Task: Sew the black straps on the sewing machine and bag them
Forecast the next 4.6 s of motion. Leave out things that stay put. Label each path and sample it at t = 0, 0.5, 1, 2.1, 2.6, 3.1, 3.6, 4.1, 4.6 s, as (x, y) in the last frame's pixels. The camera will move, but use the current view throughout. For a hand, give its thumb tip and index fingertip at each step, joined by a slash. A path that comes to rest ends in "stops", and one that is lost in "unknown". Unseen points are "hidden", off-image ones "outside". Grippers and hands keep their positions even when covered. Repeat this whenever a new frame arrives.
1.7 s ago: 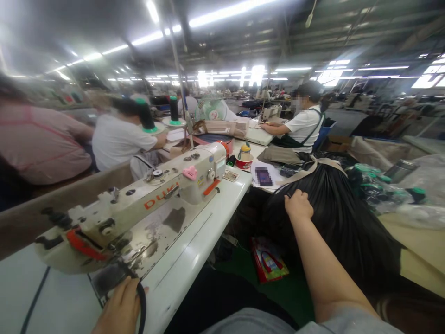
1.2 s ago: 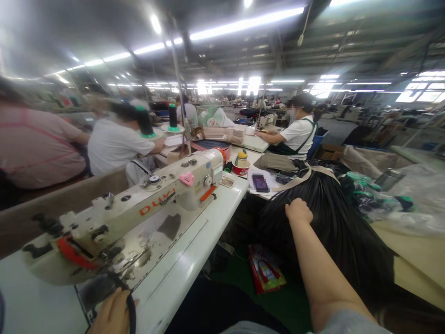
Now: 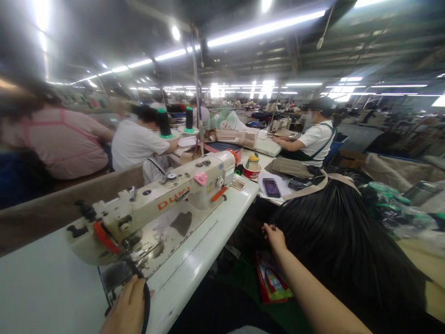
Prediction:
black strap: (147, 302) (151, 307) (150, 304) (140, 295) (141, 293) (147, 287) (140, 272) (126, 264) hidden
black strap: (277, 219) (268, 210) (283, 195) (275, 186) (279, 184) (264, 191) (200, 238) (156, 281) (154, 278)
small metal thread snips: (273, 227) (262, 223) hidden hidden hidden hidden hidden hidden hidden
left hand: (146, 287)/(145, 279) (143, 290)/(145, 276) (138, 294)/(143, 278) (132, 305)/(138, 282) (133, 307)/(139, 282) (137, 291)/(143, 275) (138, 290)/(145, 273) (142, 279)/(143, 272) (136, 279)/(135, 265)
right hand: (262, 221)/(263, 228) (255, 218)/(253, 225) (273, 199)/(271, 203) (270, 191)/(273, 191) (272, 186)/(274, 186) (258, 194)/(256, 192) (212, 255)/(216, 256) (190, 285)/(187, 284) (185, 283)/(185, 285)

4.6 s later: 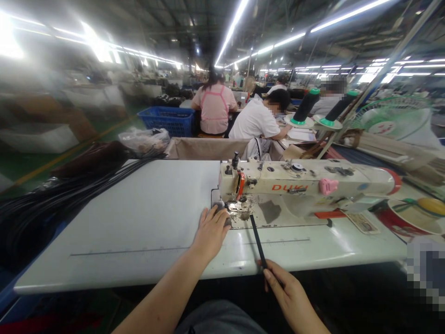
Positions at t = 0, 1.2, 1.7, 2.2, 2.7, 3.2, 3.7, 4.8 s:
black strap: hidden hidden hidden (218, 170) (194, 183) (173, 197) (161, 202) (147, 192)
black strap: (259, 246) (230, 229) (231, 225) (232, 224) (227, 218) (220, 222) (220, 222) (223, 208)
small metal thread snips: hidden (235, 247) (237, 248) (239, 242) (222, 231) (203, 224) (192, 232) (230, 243)
right hand: (264, 268)/(257, 266) (237, 250)/(232, 235) (235, 246)/(233, 233) (238, 243)/(233, 229) (219, 236)/(218, 235) (203, 217)/(200, 230) (190, 222)/(189, 238) (235, 240)/(231, 225)

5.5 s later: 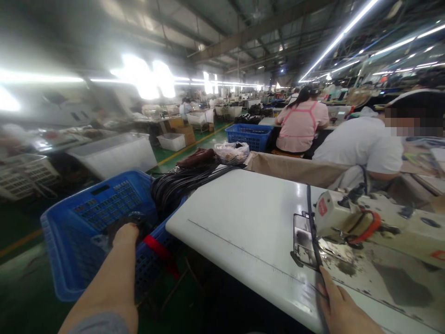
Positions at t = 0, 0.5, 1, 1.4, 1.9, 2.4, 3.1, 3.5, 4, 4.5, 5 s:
black strap: (314, 237) (317, 241) (326, 259) (326, 267) (325, 272) (318, 247) (315, 239) (316, 238) (306, 200) (298, 201) (291, 208)
small metal thread snips: (319, 292) (318, 293) (313, 294) (316, 299) (357, 300) (354, 309) (350, 308) stops
left hand: (141, 225)/(140, 225) (144, 219)/(140, 214) (250, 232)/(255, 228) (310, 267)/(321, 262) (320, 275)/(320, 256) (319, 272)/(318, 254) (316, 264)/(317, 250) (308, 252)/(313, 247) (313, 230)/(319, 228) (305, 236)/(308, 237) (303, 242)/(306, 244)
right hand: (323, 288)/(321, 270) (324, 289)/(319, 269) (326, 295)/(322, 272) (329, 304)/(322, 273) (359, 302)/(347, 285) (362, 312)/(348, 290) (363, 315)/(349, 293) (363, 317)/(349, 294) (363, 317)/(350, 300) stops

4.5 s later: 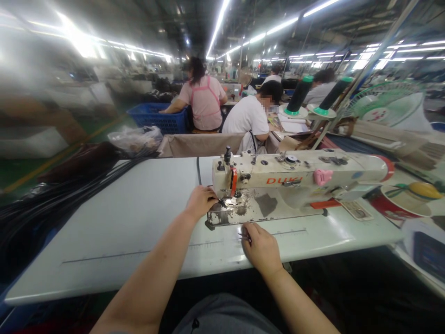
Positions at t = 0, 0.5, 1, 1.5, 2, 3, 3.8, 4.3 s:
black strap: (199, 174) (193, 184) (197, 199) (194, 216) (173, 238) (221, 247) (222, 241) (223, 240)
small metal thread snips: (245, 237) (244, 237) (243, 237) (243, 238) (244, 239) outside (421, 327) (381, 315)
left hand: (216, 200)/(219, 199) (215, 205)/(218, 205) (221, 218)/(224, 212) (232, 232)/(225, 213) (225, 241)/(228, 227) (223, 231)/(224, 226) (220, 233)/(225, 226) (223, 228)/(223, 223)
right hand: (250, 235)/(244, 229) (249, 235)/(244, 230) (249, 236)/(244, 231) (248, 236)/(243, 229) (249, 237)/(243, 230) outside outside (371, 300)/(375, 308)

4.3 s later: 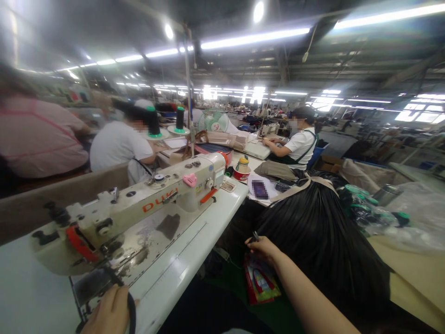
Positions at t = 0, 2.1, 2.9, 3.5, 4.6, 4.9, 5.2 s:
black strap: (132, 310) (123, 285) (106, 269) (95, 266) hidden hidden hidden
black strap: (268, 227) hidden (161, 266) (155, 274) (119, 286) stops
left hand: (125, 295)/(125, 287) (116, 300)/(126, 275) (113, 296)/(125, 279) (107, 289)/(115, 276) (105, 244)/(92, 232) (101, 250)/(101, 236) (96, 252)/(101, 238)

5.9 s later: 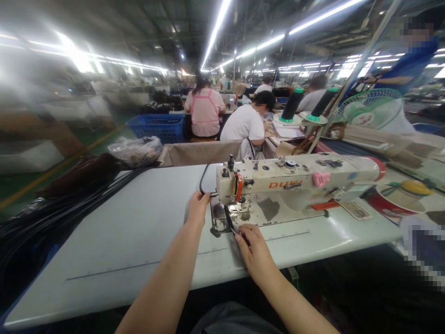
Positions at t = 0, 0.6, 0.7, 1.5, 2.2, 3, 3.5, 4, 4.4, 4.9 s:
black strap: hidden (176, 200) (173, 203) (165, 213) (111, 202) hidden hidden hidden hidden hidden
black strap: (229, 221) (228, 218) (228, 218) (227, 217) (226, 214) (224, 210) (227, 217) (229, 221) (231, 231) (232, 233)
small metal thread snips: (237, 231) (208, 229) (205, 228) (230, 239) (234, 249) (236, 249) (232, 249) (232, 253) (234, 252) hidden
right hand: (238, 234)/(235, 232) (207, 223)/(207, 237) (204, 222)/(203, 237) (235, 238)/(231, 222) (239, 246)/(233, 230) (239, 243)/(234, 229) (239, 246)/(234, 230) (242, 252)/(234, 232) (238, 249)/(235, 230) (237, 247)/(235, 233)

